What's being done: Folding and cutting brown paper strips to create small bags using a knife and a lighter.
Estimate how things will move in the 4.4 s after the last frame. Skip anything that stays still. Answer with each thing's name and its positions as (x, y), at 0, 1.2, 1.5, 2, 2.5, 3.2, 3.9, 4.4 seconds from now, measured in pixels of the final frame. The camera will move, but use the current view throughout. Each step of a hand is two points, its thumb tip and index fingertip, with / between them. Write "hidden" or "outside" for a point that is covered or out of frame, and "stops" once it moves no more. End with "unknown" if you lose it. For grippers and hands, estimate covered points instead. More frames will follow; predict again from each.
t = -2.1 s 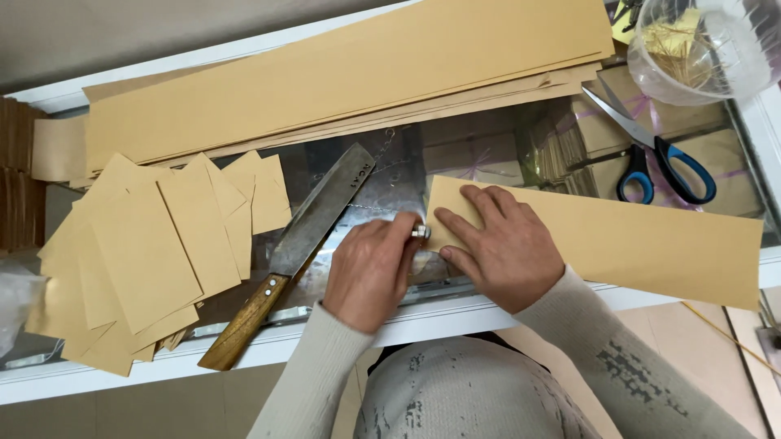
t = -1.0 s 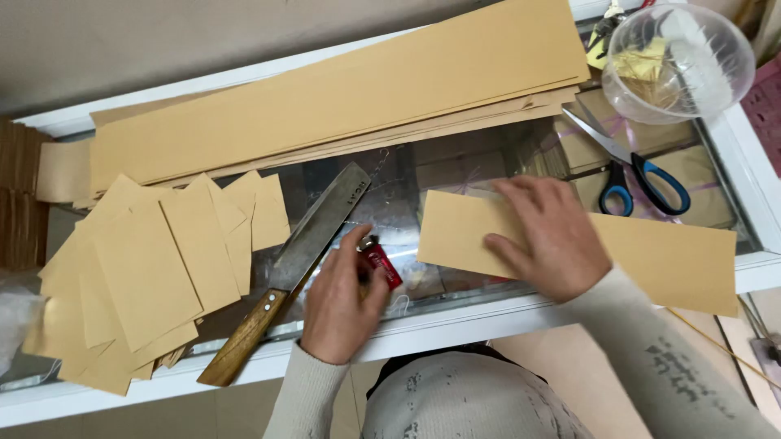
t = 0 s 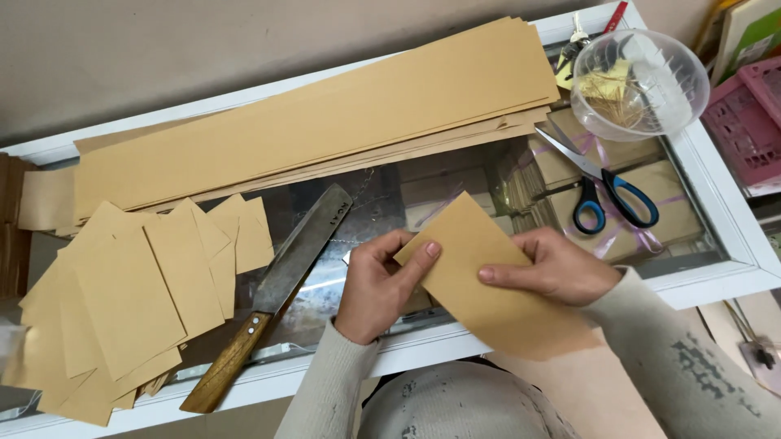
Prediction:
wooden-handled knife: (273, 293) (352, 278) (369, 277) (374, 275) (421, 260) (411, 260) (413, 264) (393, 267)
brown paper strip: (503, 278) (560, 260) (570, 257) (568, 260) (537, 264) (563, 260) (551, 261) (559, 260)
left hand: (437, 246)/(433, 256) (337, 319)/(309, 293) (351, 313)/(327, 287) (355, 310)/(332, 285) (414, 289)/(386, 265) (401, 293)/(374, 264) (403, 296)/(374, 268) (380, 301)/(353, 270)
right hand: (476, 279)/(491, 282) (561, 223)/(547, 243) (572, 226)/(554, 242) (567, 229)/(551, 241) (536, 246)/(531, 262) (563, 249)/(554, 258) (552, 254)/(545, 264) (562, 250)/(547, 255)

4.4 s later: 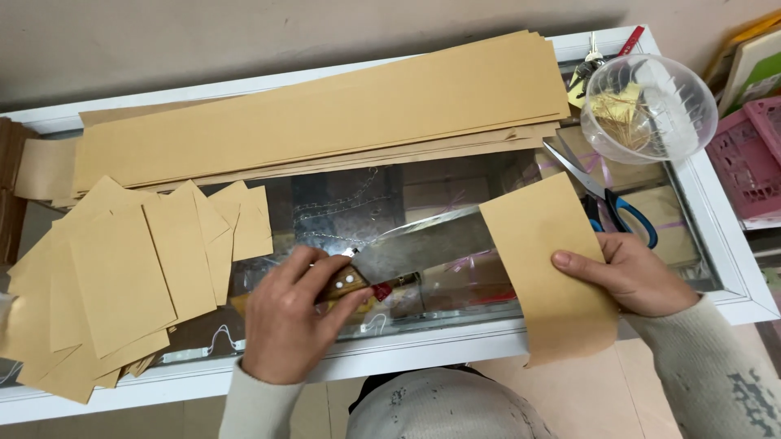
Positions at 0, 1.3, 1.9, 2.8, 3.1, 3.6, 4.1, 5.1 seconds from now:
wooden-handled knife: (388, 260) (402, 254) (422, 257) (400, 258) (439, 257) (424, 260) (399, 261) (438, 261)
brown paper strip: (553, 268) (548, 270) (534, 275) (557, 268) (519, 276) (537, 272) (554, 272) (520, 278)
left hand: (372, 292)/(348, 260) (389, 288)/(365, 257) (407, 287)/(385, 257) (388, 289)/(363, 261) (425, 282)/(404, 257) (410, 291)/(388, 263) (385, 291)/(362, 263) (425, 289)/(401, 260)
right hand: (556, 258)/(542, 262) (551, 264)/(540, 268) (540, 270)/(531, 282) (559, 261)/(544, 265) (523, 273)/(522, 292) (542, 270)/(533, 279) (557, 269)/(543, 274) (526, 278)/(520, 293)

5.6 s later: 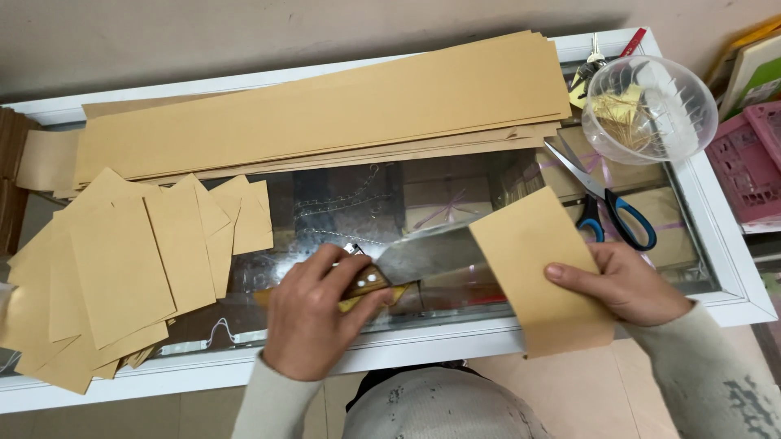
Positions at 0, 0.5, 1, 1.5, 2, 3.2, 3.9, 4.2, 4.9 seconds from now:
wooden-handled knife: (406, 261) (409, 260) (442, 258) (437, 261) (406, 262) (447, 259) (441, 258) (412, 255) (380, 233)
brown paper strip: (544, 272) (540, 276) (515, 283) (526, 277) (549, 276) (528, 291) (519, 294) (539, 285) (529, 292)
left hand: (394, 292)/(369, 261) (394, 289)/(372, 258) (426, 282)/(404, 254) (421, 289)/(398, 260) (391, 293)/(368, 263) (432, 285)/(410, 257) (427, 284)/(405, 253) (395, 287)/(373, 256) (364, 270)/(338, 246)
right hand: (551, 272)/(536, 279) (548, 276)/(537, 281) (524, 282)/(516, 295) (536, 281)/(527, 291) (558, 279)/(544, 283) (539, 293)/(530, 302) (529, 295)/(519, 302) (551, 289)/(531, 287) (536, 295)/(518, 295)

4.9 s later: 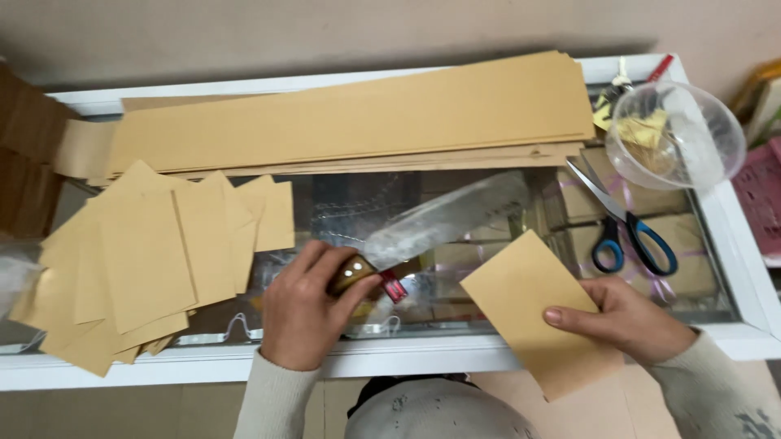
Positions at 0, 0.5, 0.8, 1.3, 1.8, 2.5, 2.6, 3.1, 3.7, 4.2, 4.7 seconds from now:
wooden-handled knife: (397, 243) (275, 241) stops
brown paper strip: (542, 312) (545, 279) (565, 286) (529, 279) (457, 263) (457, 252) (453, 260) (455, 267) stops
left hand: (380, 279)/(355, 253) (276, 266)/(249, 260) (287, 266)/(258, 248) (370, 285)/(362, 255) (387, 224)/(396, 240) (410, 270)/(409, 225) (447, 289)/(461, 250) (487, 315)/(477, 265) (422, 281)/(420, 239) stops
right hand: (549, 316)/(530, 314) (513, 241)/(519, 229) (532, 211)/(548, 225) (518, 197)/(512, 200) (463, 240)/(473, 250) (514, 268)/(519, 284) (514, 269)/(514, 283) (523, 257)/(517, 285) (521, 271)/(517, 282) stops

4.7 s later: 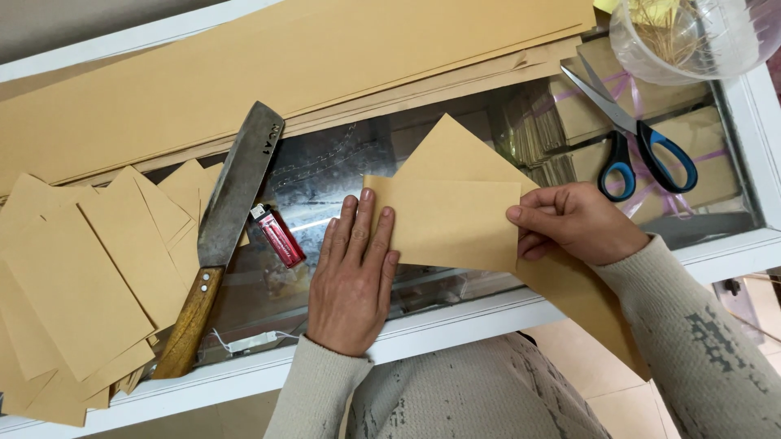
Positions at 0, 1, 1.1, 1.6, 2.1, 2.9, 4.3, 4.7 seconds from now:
red lighter: (278, 235) (278, 235) (278, 235) (278, 235) (278, 235) (278, 235) (341, 201) (344, 193)
brown paper strip: (441, 223) (439, 223) (441, 222) (439, 223) (443, 224) (418, 221) (410, 218) (411, 217)
left hand: (397, 253)/(393, 209) (396, 252)/(393, 209) (396, 252)/(393, 209) (395, 252)/(391, 211) (401, 251)/(382, 205) (385, 244)/(373, 209) (349, 215)/(351, 194) (349, 204)/(349, 185)
right hand: (515, 215)/(510, 225) (514, 215)/(510, 225) (514, 214)/(509, 224) (511, 211)/(509, 222) (510, 209)/(518, 228) (396, 236)/(387, 216) (377, 253)/(357, 224) (375, 255)/(356, 223)

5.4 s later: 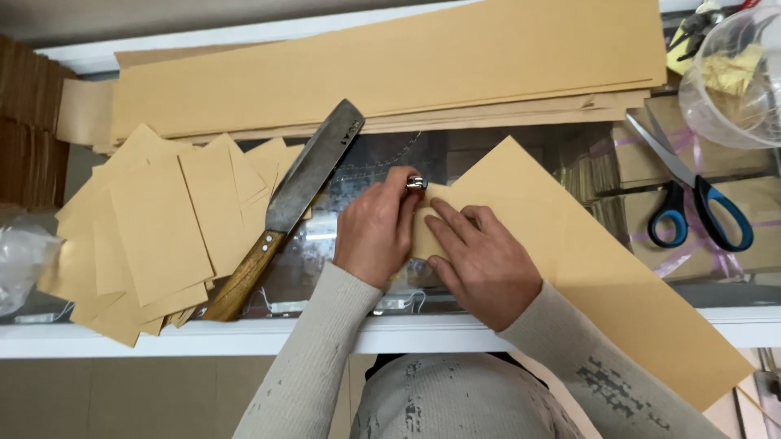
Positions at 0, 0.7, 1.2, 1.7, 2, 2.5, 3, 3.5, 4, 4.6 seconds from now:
red lighter: (414, 185) (406, 230) (400, 250) (415, 170) (417, 199) (374, 258) (384, 248) (386, 256) (387, 265) (387, 265)
brown paper strip: (470, 228) (471, 230) (470, 229) (467, 231) (469, 230) (474, 235) (504, 238) (508, 249) (560, 232) (578, 234)
left hand: (417, 203)/(419, 185) (406, 246)/(409, 232) (397, 263)/(405, 244) (417, 189)/(419, 171) (421, 215)/(421, 199) (375, 269)/(367, 227) (401, 249)/(392, 212) (463, 225)/(457, 232) (318, 239)/(292, 211) (295, 262)/(268, 222)
right hand: (428, 259)/(423, 222) (430, 263)/(427, 223) (430, 263)/(426, 222) (427, 265)/(424, 222) (429, 265)/(425, 222) (472, 249)/(487, 197) (507, 233)/(522, 208) (516, 263)/(519, 263) (564, 239)/(574, 261) (587, 235)/(561, 240)

